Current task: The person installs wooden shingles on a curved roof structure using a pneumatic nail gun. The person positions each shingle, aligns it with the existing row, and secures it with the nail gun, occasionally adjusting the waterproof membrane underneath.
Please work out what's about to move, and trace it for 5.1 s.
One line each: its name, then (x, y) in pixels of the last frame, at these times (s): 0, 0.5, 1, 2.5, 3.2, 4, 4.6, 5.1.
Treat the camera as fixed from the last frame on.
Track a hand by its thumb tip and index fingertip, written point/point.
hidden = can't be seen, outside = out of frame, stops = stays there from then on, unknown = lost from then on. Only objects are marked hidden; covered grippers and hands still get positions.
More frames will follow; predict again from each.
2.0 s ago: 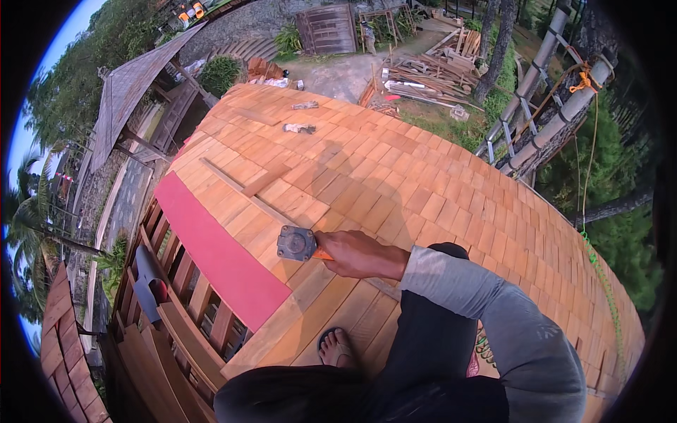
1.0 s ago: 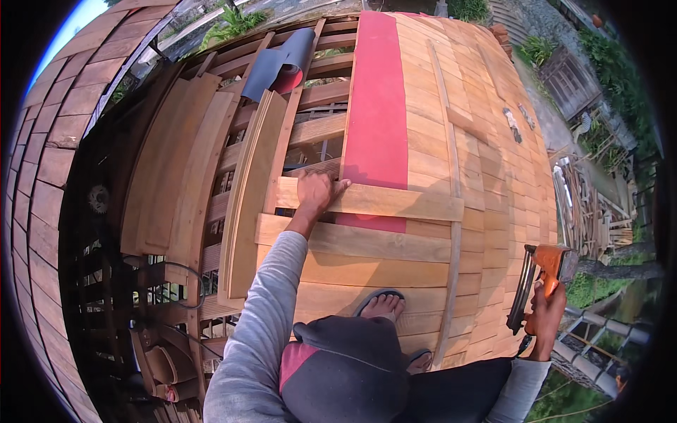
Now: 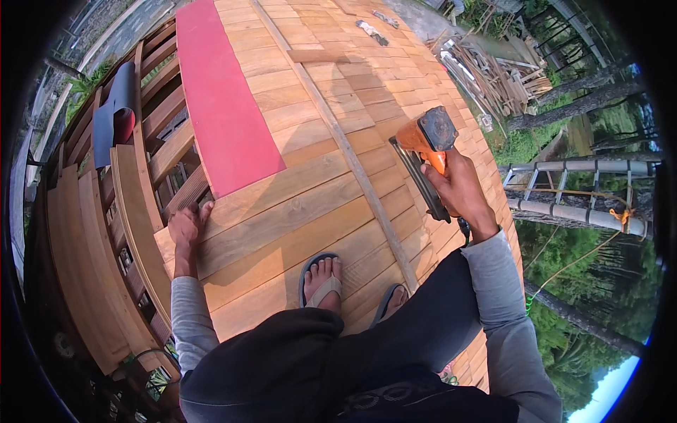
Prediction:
orange pneumatic nail gun: (427, 148) (343, 165) (327, 185) (174, 233) (420, 182) (460, 186) (441, 180) (414, 169)
long wooden shingle: (259, 197) (247, 205) (244, 207) (253, 201) stops
long wooden shingle: (137, 231) (137, 231) (137, 231) (137, 231) (116, 291) (236, 161) (243, 173) (240, 175)
left hand: (211, 203)/(197, 213) (213, 202)/(199, 212) (215, 204)/(201, 212) (170, 285)/(164, 289) (128, 324)/(125, 322) (226, 151)/(213, 157) (231, 167)/(218, 162) (234, 169)/(222, 164)
right hand: (427, 167)/(434, 148) (346, 180)/(350, 165) (328, 197)/(331, 181) (189, 247)/(182, 228) (416, 204)/(414, 194) (453, 208)/(455, 200) (437, 206)/(438, 197) (412, 190)/(417, 182)

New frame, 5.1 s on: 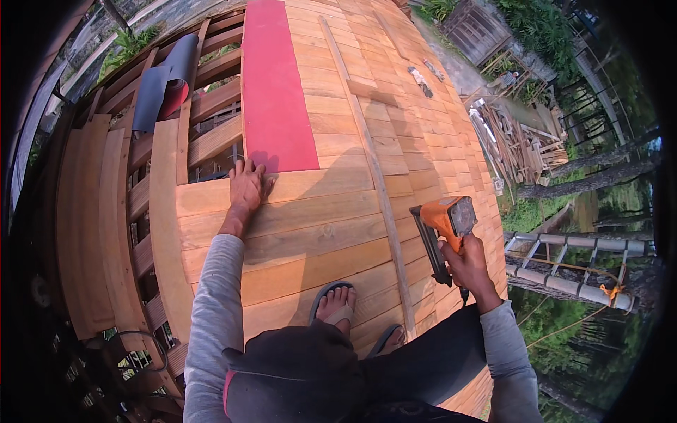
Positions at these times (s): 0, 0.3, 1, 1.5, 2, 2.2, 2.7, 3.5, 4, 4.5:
orange pneumatic nail gun: (445, 225) (383, 188) (349, 178) (234, 164) (195, 186) (184, 187) (436, 230) (457, 191) (441, 178) (415, 172)
left hand: (272, 179)/(261, 170) (272, 179)/(259, 169) (273, 183)/(262, 174) (173, 259)/(150, 260) (179, 261)/(157, 263) (170, 256)/(149, 258) (286, 227)/(253, 191) (341, 271)/(317, 230) (327, 239)/(306, 211) (286, 250)/(273, 219)
right hand: (440, 243)/(444, 237) (378, 201)/(384, 195) (346, 187)/(352, 177) (237, 182)/(239, 164) (206, 208)/(207, 186) (210, 210)/(210, 194) (432, 254)/(438, 228) (449, 216)/(456, 203) (437, 205)/(441, 193) (415, 201)/(420, 189)

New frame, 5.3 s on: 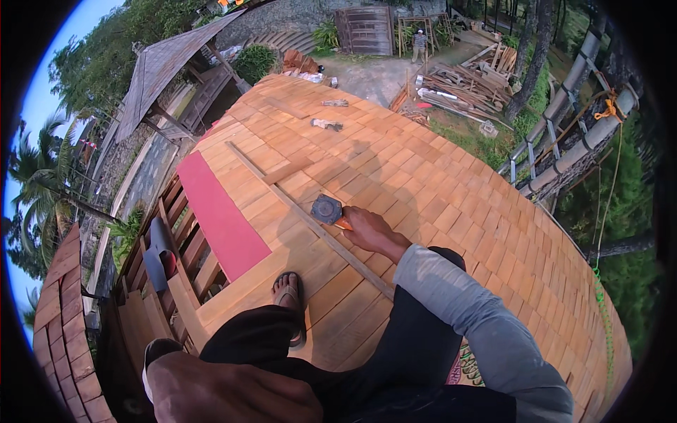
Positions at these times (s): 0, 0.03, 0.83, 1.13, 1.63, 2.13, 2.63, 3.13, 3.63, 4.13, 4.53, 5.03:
orange pneumatic nail gun: (330, 211) (331, 211) (329, 204) (326, 204) (326, 208) (327, 203) (325, 212) (319, 223) (319, 234) (320, 237) (327, 238) (348, 240)
long wooden shingle: (187, 312) (187, 312) (187, 312) (187, 312) (187, 312) (187, 312) (187, 312) (187, 312) (187, 312) (187, 312) (187, 312) (174, 322)
left hand: outside outside (244, 337)/(234, 319) (245, 348)/(236, 334) (257, 343)/(254, 340) (227, 378)/(230, 378) (205, 314)/(201, 304) (206, 331)/(202, 322) (209, 334)/(205, 326) (211, 338)/(207, 330) (217, 352)/(213, 348) (216, 371)/(205, 374)
right hand: (345, 233)/(347, 220) (345, 233)/(347, 220) (338, 238)/(336, 220) (335, 243)/(333, 228) (342, 228)/(340, 213) (345, 226)/(345, 212) (339, 225)/(331, 216) (338, 237)/(335, 226) (340, 245)/(335, 236) (340, 249)/(335, 239) (346, 251)/(343, 239) (359, 254)/(358, 239)

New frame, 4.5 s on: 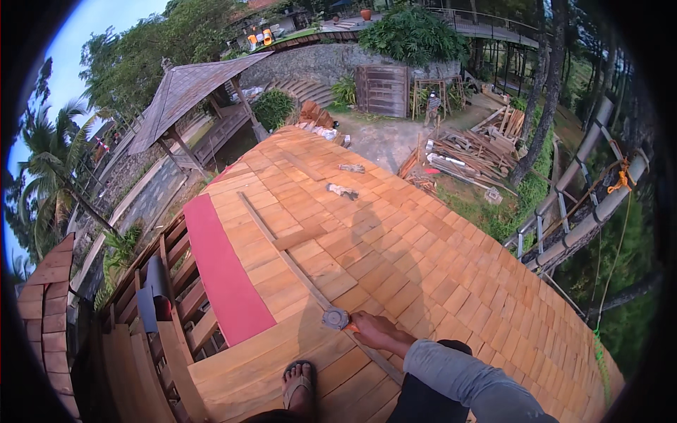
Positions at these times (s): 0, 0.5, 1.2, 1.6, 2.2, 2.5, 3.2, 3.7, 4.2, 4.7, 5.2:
orange pneumatic nail gun: (338, 319) (362, 326) (335, 333) (338, 326) (349, 320) (345, 326) (339, 346) (318, 353) (312, 347) (301, 308) (298, 311)
long wooden shingle: (180, 375) (180, 388) (175, 357) (175, 357) (160, 356) (225, 344) (253, 330) (258, 330) (259, 337) (254, 336) (260, 336)
left hand: (208, 411)/(204, 405) (200, 422)/(188, 422) (193, 401)/(187, 403) (191, 400)/(185, 402) (168, 412)/(165, 413) (201, 353)/(197, 356) (252, 335)/(239, 323) (254, 334)/(240, 325) stops
right hand: (357, 334)/(355, 321) (372, 341)/(373, 327) (355, 346)/(352, 331) (360, 339)/(352, 326) (363, 335)/(361, 322) (357, 338)/(357, 327) (341, 355)/(345, 344) (326, 356)/(332, 348) (324, 350)/(327, 342) (299, 319)/(304, 310) (298, 319)/(303, 310)

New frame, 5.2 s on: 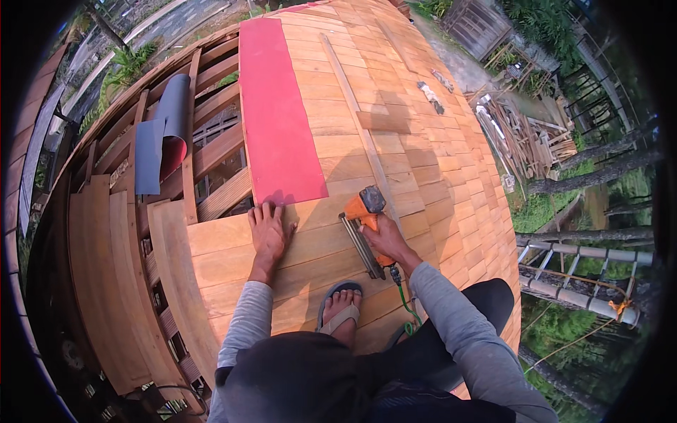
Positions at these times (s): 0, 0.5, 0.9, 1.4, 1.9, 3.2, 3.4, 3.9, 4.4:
orange pneumatic nail gun: (364, 215) (352, 202) (215, 211) (206, 231) (420, 236) (463, 222) (463, 232) (439, 228) (401, 210)
long wooden shingle: (178, 286) (178, 286) (178, 286) (178, 286) (178, 286) (274, 190) (289, 184) (274, 193) (280, 191)
left hand: (293, 224)/(280, 204) (268, 230)/(250, 209) (204, 340)/(178, 337) (218, 346)/(197, 345) (201, 339)/(187, 336) (252, 186)/(235, 186) (266, 183)/(250, 177) (275, 180)/(256, 168) (272, 183)/(254, 171)
right hand: (362, 226)/(368, 215) (345, 214)/(349, 203) (222, 231)/(221, 211) (228, 253)/(227, 232) (412, 262)/(414, 240) (453, 239)/(460, 224) (452, 246)/(460, 236) (429, 241)/(434, 236) (394, 224)/(401, 218)

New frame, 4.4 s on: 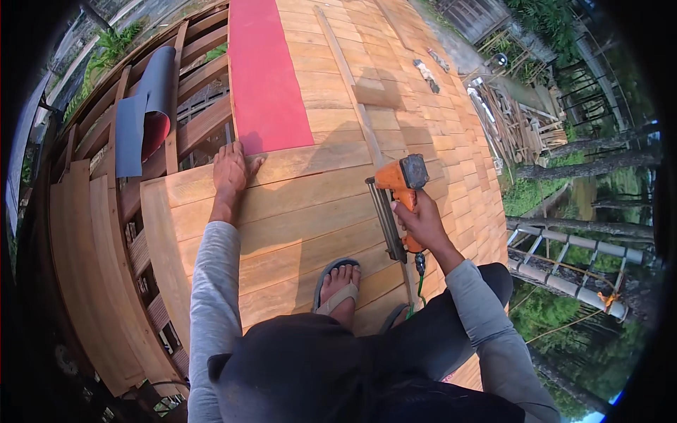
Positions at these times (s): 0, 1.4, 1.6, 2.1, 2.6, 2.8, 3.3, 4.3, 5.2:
orange pneumatic nail gun: (400, 188) (252, 142) (181, 154) (165, 174) (410, 202) (449, 213) (431, 193) (442, 191) (446, 195)
long wooden shingle: (111, 270) (111, 270) (111, 270) (111, 270) hidden hidden hidden hidden (132, 311)
left hand: (261, 159)/(242, 146) (277, 221)/(249, 198) (268, 221)/(249, 208) (269, 229)/(261, 229) (251, 217)/(241, 227) (237, 223)/(227, 230) (191, 300)/(171, 299) (169, 310)/(151, 305) (133, 338)/(142, 349)
right hand: (393, 203)/(399, 197) (256, 160)/(258, 140) (195, 174)/(203, 158) (200, 190)/(196, 175) (415, 231)/(421, 207) (447, 238)/(454, 220) (429, 221)/(435, 200) (441, 216)/(448, 198) (443, 214)/(447, 199)

